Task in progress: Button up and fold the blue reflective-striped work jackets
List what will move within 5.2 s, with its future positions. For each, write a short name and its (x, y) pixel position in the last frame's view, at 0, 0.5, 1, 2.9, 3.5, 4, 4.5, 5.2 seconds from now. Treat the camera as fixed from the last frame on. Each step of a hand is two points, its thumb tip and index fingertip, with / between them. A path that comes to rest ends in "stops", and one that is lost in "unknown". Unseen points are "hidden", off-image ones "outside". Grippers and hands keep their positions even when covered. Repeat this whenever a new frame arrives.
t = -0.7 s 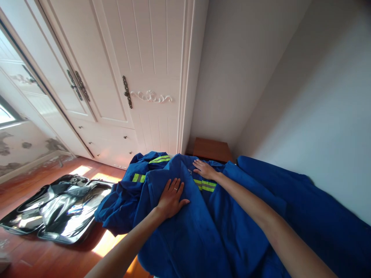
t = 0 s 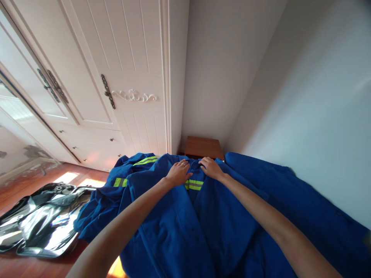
blue reflective-striped work jacket: (194, 220) (194, 216) (192, 214) (194, 208) (194, 211) (193, 215) (197, 230) (195, 235)
right hand: (201, 166)/(197, 162) (192, 170)/(187, 164) (198, 167)/(197, 160) (202, 158)/(208, 157) (204, 163)/(198, 162) (202, 163)/(197, 164) (192, 180)/(188, 173) (198, 265)/(192, 237)

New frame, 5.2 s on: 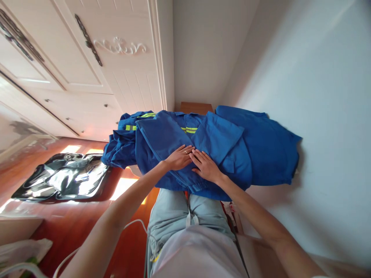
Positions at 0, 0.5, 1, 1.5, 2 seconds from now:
blue reflective-striped work jacket: (191, 154) (192, 157) (193, 159) (193, 167) (189, 165)
left hand: (192, 160)/(197, 152) (177, 183)/(171, 177) (154, 183)/(152, 182) (143, 201)/(144, 202) (141, 206)/(140, 202)
right hand: (194, 169)/(189, 155) (207, 182)/(210, 176) (206, 195)/(207, 194) (208, 203)/(211, 204) (199, 213)/(201, 211)

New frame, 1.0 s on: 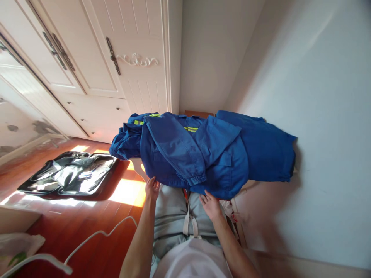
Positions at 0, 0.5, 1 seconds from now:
left hand: (154, 177)/(153, 176) (142, 190)/(144, 193) (140, 194)/(140, 190)
right hand: (204, 191)/(206, 191) (206, 198)/(210, 200) (197, 208)/(199, 206)

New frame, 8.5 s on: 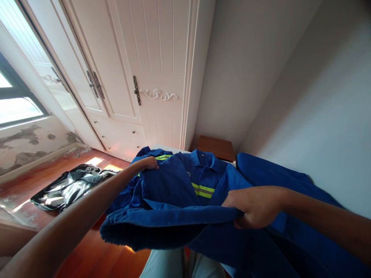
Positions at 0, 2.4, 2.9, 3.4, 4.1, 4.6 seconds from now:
blue reflective-striped work jacket: (194, 201) (216, 195) (218, 214) (219, 208) (194, 185) (193, 184)
right hand: (242, 227)/(241, 232) (238, 209)/(227, 209) (236, 221)/(223, 211) (242, 199)/(231, 194) (212, 164)/(208, 161) (209, 163)/(208, 160)

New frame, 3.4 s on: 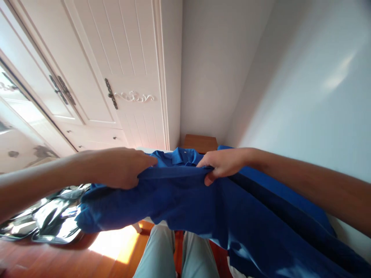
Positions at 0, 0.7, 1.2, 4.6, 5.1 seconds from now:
blue reflective-striped work jacket: (188, 197) (176, 179) (177, 179) (194, 191) (194, 189)
right hand: (207, 185)/(199, 183) (193, 160)/(190, 158) (191, 159)/(191, 157) (251, 163)/(251, 175) (231, 162)/(230, 165)

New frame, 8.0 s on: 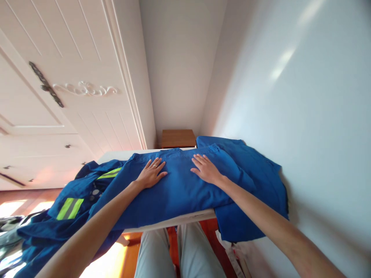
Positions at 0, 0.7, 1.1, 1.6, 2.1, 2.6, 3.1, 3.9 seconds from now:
left hand: (165, 171)/(164, 161) (152, 171)/(155, 166) (160, 221)/(164, 197) (129, 223)/(139, 199) (129, 221)/(122, 206) (139, 224)/(136, 225) (136, 210)/(133, 211) (131, 216)/(127, 210)
right hand: (193, 170)/(192, 160) (202, 179)/(205, 166) (222, 206)/(217, 186) (253, 193)/(240, 186) (259, 195)/(252, 183) (170, 231)/(169, 227) (203, 196)/(198, 189) (258, 167)/(238, 170)

